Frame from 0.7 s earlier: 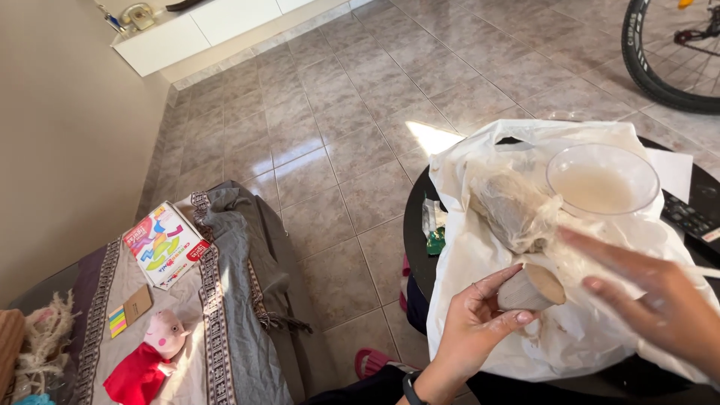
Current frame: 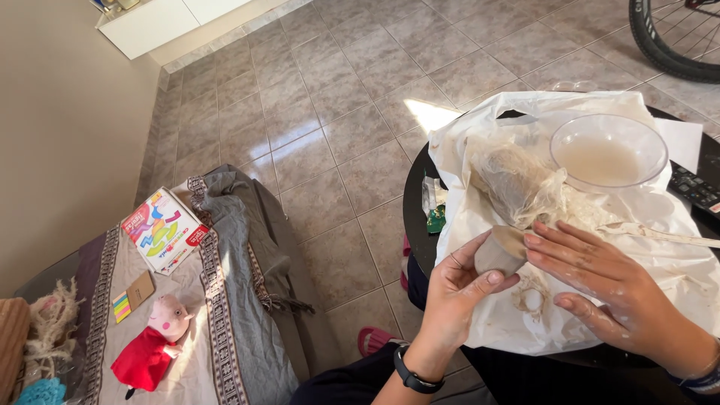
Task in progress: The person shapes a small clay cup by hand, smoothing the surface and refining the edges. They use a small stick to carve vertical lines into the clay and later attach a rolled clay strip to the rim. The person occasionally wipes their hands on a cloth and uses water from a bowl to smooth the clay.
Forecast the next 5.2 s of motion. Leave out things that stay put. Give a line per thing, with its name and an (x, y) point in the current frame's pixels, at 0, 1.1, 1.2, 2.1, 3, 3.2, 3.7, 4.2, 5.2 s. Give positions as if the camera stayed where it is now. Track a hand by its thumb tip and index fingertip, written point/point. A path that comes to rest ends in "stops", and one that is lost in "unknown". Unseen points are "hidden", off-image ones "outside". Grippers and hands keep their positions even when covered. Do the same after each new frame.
small grey clay cup: (501, 252) (511, 255) (518, 261) (527, 266) (521, 278) (524, 280) (548, 291) (519, 275) (528, 274)
left hand: (500, 274)/(497, 234) (511, 276)/(510, 236) (520, 286)/(518, 243) (518, 288)/(516, 241) (492, 283)/(523, 266) (484, 275)/(533, 283) (538, 324)/(536, 269) (517, 303)/(512, 255) (535, 297)/(522, 255)
right hand: (552, 297)/(529, 252) (555, 292)/(536, 254) (556, 292)/(534, 251) (562, 270)/(537, 234) (552, 284)/(521, 241) (553, 291)/(520, 244) (577, 246)/(550, 250) (574, 308)/(535, 279) (546, 264)/(524, 247)

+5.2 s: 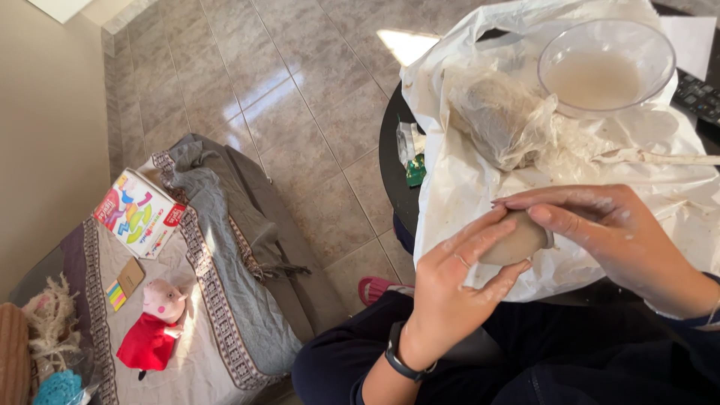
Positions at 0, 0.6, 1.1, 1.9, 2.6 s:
small grey clay cup: (515, 236) (485, 222) (486, 226) (515, 221) (515, 227)
left hand: (524, 262)/(507, 219) (501, 249)/(468, 204) (501, 251)/(463, 209) (516, 255)/(485, 200) (520, 255)/(491, 203)
right hand: (535, 221)/(510, 204) (516, 266)/(496, 222) (508, 291)/(487, 227) (526, 223)/(507, 186) (530, 231)/(504, 194)

